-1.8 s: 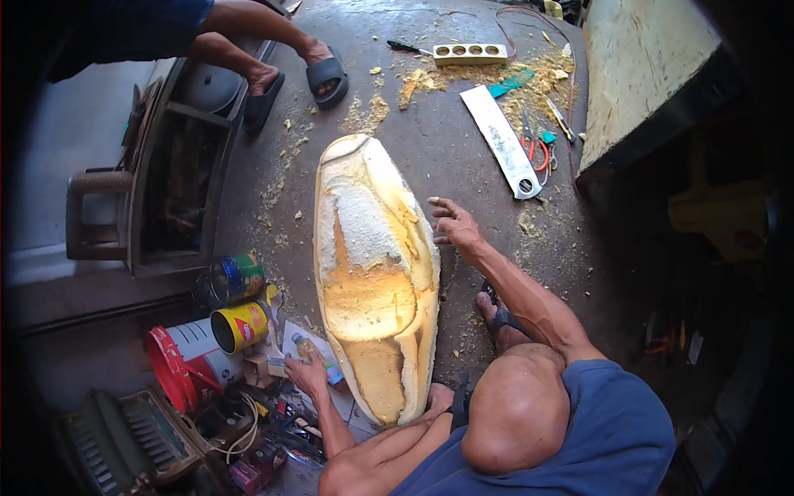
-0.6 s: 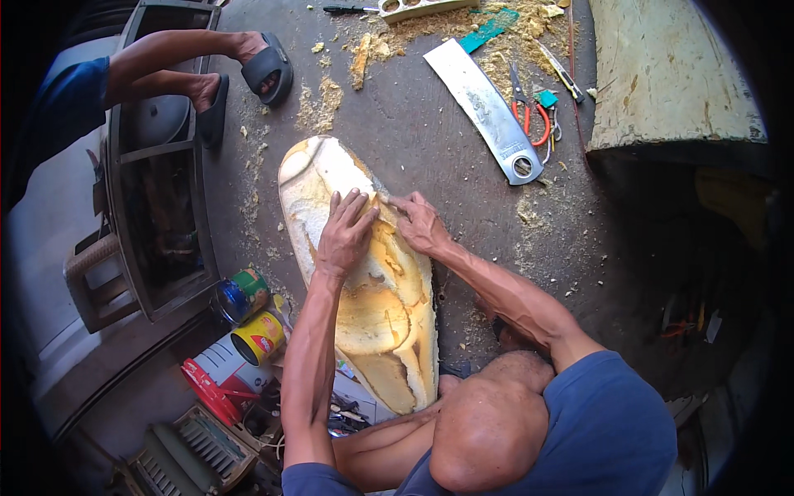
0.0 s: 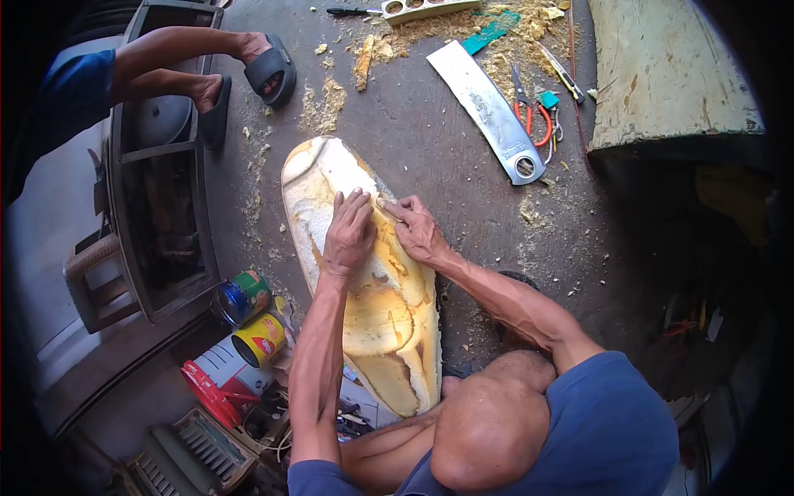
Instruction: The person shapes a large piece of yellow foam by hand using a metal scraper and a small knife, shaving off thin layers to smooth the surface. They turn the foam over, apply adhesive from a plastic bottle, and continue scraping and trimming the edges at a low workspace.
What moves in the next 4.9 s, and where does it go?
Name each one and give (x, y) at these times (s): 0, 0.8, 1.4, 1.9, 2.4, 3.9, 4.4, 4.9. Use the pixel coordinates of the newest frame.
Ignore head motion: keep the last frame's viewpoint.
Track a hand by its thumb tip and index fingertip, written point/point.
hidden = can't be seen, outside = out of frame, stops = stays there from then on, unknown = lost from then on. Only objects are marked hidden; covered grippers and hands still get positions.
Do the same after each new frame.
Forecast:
yellow foam motorcycle seat: (367, 275) (366, 278) (352, 300) (318, 358) (318, 358) (318, 358) (356, 329) (370, 288)
small plastic bottle with blue cap: hidden hidden hidden (326, 365) (319, 367) (339, 378) (348, 385) (348, 385)
left hand: (368, 223)/(374, 204) (370, 223)/(382, 204) (356, 232)/(365, 210) (336, 354)/(324, 367) (343, 364)/(336, 363) (340, 370)/(333, 379) (367, 249)/(384, 228) (380, 208)/(383, 206)
right hand: (398, 226)/(384, 204) (410, 240)/(396, 219) (422, 238)/(406, 230) (432, 252)/(417, 229) (345, 338)/(327, 309) (429, 312)/(407, 315) (445, 222)/(430, 199) (419, 226)/(404, 209)

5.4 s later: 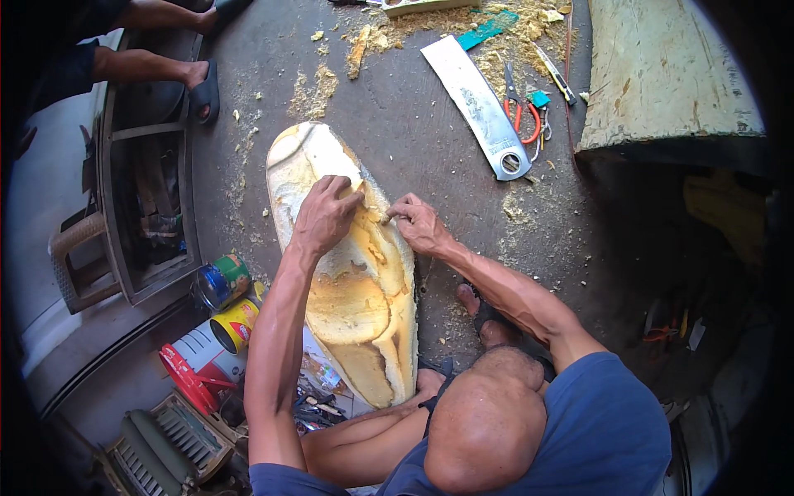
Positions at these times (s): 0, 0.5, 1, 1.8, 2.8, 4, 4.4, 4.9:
yellow foam motorcycle seat: (347, 263) (349, 262) (347, 263) (346, 267) (341, 278) (327, 294) (280, 322) (270, 314)
left hand: (351, 207)/(359, 196) (350, 210)/(360, 197) (351, 209)/(359, 196) (352, 209)/(358, 197) (354, 211)/(362, 199) (338, 348)/(361, 336) (318, 333)/(339, 326) (329, 361)/(331, 361)
right hand: (403, 219)/(387, 212) (392, 205)/(376, 189) (389, 218)/(368, 197) (398, 221)/(381, 211) (402, 207)/(380, 196) (404, 243)/(405, 196) (311, 174)/(310, 130) (272, 274)/(253, 248)

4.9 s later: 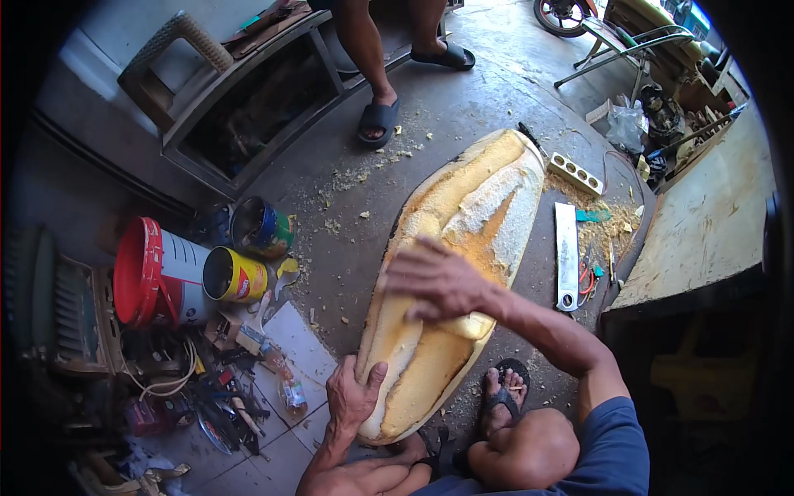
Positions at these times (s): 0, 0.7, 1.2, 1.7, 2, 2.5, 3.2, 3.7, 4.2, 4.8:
yellow foam motorcycle seat: (449, 275) (477, 286) (449, 297) (454, 286) (467, 266) (496, 259) (497, 260) (494, 258) (494, 250) (512, 259)
wide flat metal scraper blade: (567, 255) (567, 255) (567, 255) (567, 255) (567, 255) (567, 255) (567, 255) (567, 255) (567, 255) (587, 298)
left hand: (386, 364)/(362, 370) (405, 372)/(379, 372) (396, 381)/(366, 380) (418, 363)/(393, 365) (412, 338)/(415, 349) (442, 331)/(442, 342) (453, 324)/(438, 307) (444, 343)/(444, 332) (430, 328)/(441, 326) (438, 340)/(474, 341)
right hand: (414, 255)/(403, 224) (505, 180)/(515, 149) (482, 177)/(489, 141) (493, 228)/(505, 197) (453, 261)/(459, 231) (529, 267)/(542, 245) (549, 303)/(564, 290) (542, 318)/(557, 308) (561, 276)/(587, 260) (579, 300)/(575, 293)

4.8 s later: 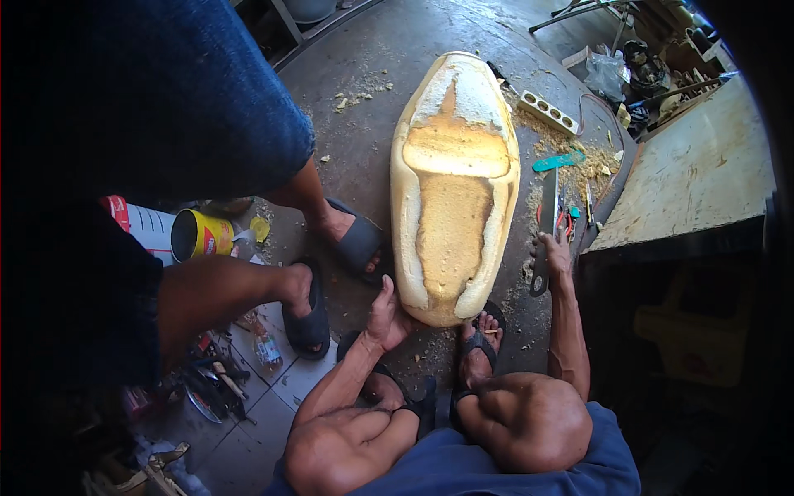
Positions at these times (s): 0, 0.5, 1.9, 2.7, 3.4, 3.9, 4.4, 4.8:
yellow foam motorcycle seat: (454, 184) (434, 181) (414, 188) (436, 175) (478, 164) (454, 181) (448, 171) (447, 179)
wide flat metal scraper blade: (546, 229) (403, 184) (417, 157) (513, 204) (523, 263) (523, 263) (523, 263) (509, 249)
green banknote: hidden hidden hidden (170, 282) (236, 344) (475, 120) hidden hidden
left hand: (383, 274)/(424, 276) (432, 314)/(430, 286) (381, 327)/(386, 295) (415, 314)/(418, 293) (246, 294)/(312, 304) (427, 335)/(432, 318) (427, 296)/(431, 296) (407, 301)/(412, 299)
right hand: (538, 232)/(534, 227) (416, 224)/(424, 177) (422, 197)/(418, 172) (500, 203)/(518, 191) (217, 398)/(202, 203) (668, 206)/(685, 146) unknown

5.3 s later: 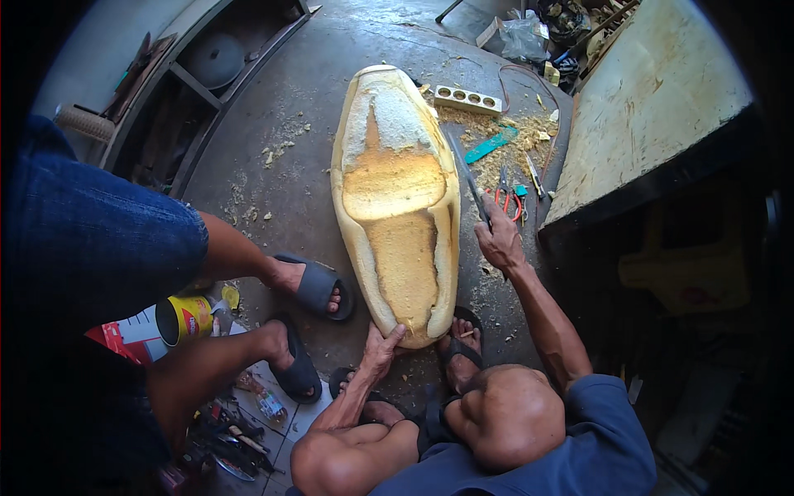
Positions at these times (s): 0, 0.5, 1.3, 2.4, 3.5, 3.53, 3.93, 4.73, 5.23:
yellow foam motorcycle seat: (396, 205) (433, 207) (409, 150) (405, 148) (410, 149) (412, 148) (409, 152) (401, 148) (409, 148)
wide flat metal scraper blade: (471, 186) (498, 206) (431, 190) (438, 192) (433, 162) (431, 151) (420, 149) (439, 181) (465, 105)
left hand: (401, 327)/(390, 309) (389, 317)/(380, 298) (369, 169)/(345, 153) (373, 171)/(350, 152) (379, 170)/(357, 149) (382, 169)/(360, 148) (381, 177)/(359, 156) (370, 175)/(347, 155) (375, 171)/(354, 149)
right hand: (480, 226)/(484, 198) (493, 237)/(505, 221) (434, 220)/(434, 199) (443, 220)/(441, 201) (445, 198)/(445, 181) (441, 185)/(442, 167) (441, 190)/(439, 174) (448, 216)/(447, 200) (476, 134)/(478, 124)

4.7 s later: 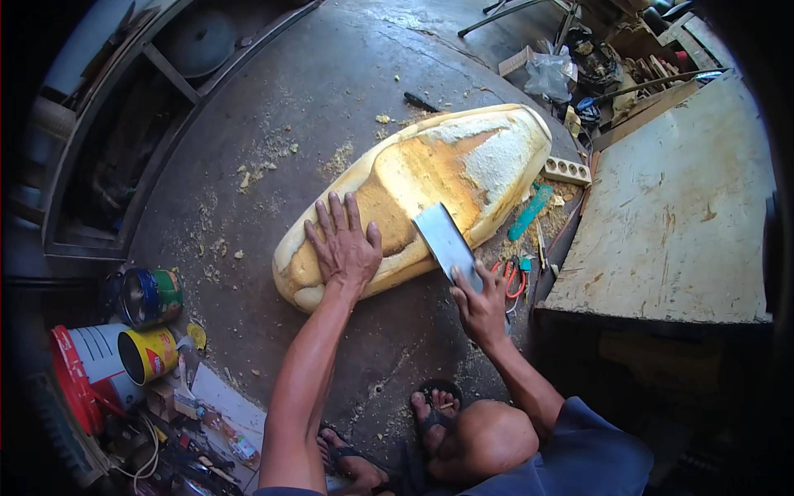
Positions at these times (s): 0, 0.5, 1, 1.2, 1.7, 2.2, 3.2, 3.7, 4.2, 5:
yellow foam motorcycle seat: (412, 198) (422, 200) (408, 200) (412, 200) (422, 201) (432, 202) (422, 199) (421, 201) (422, 198) (428, 196)
wide flat metal scraper blade: (450, 249) (496, 162) (445, 181) (535, 139) (446, 186) (510, 147) (434, 195) (468, 261) (445, 187) (501, 176)
right hand: (453, 291)/(456, 273) (499, 195)/(503, 182) (450, 218)/(452, 202) (512, 168)/(515, 156) (454, 222)/(452, 201) (500, 172)/(506, 159) (441, 243)/(441, 226) (470, 298)/(474, 280) (450, 222)/(452, 207) (492, 214)/(501, 196)

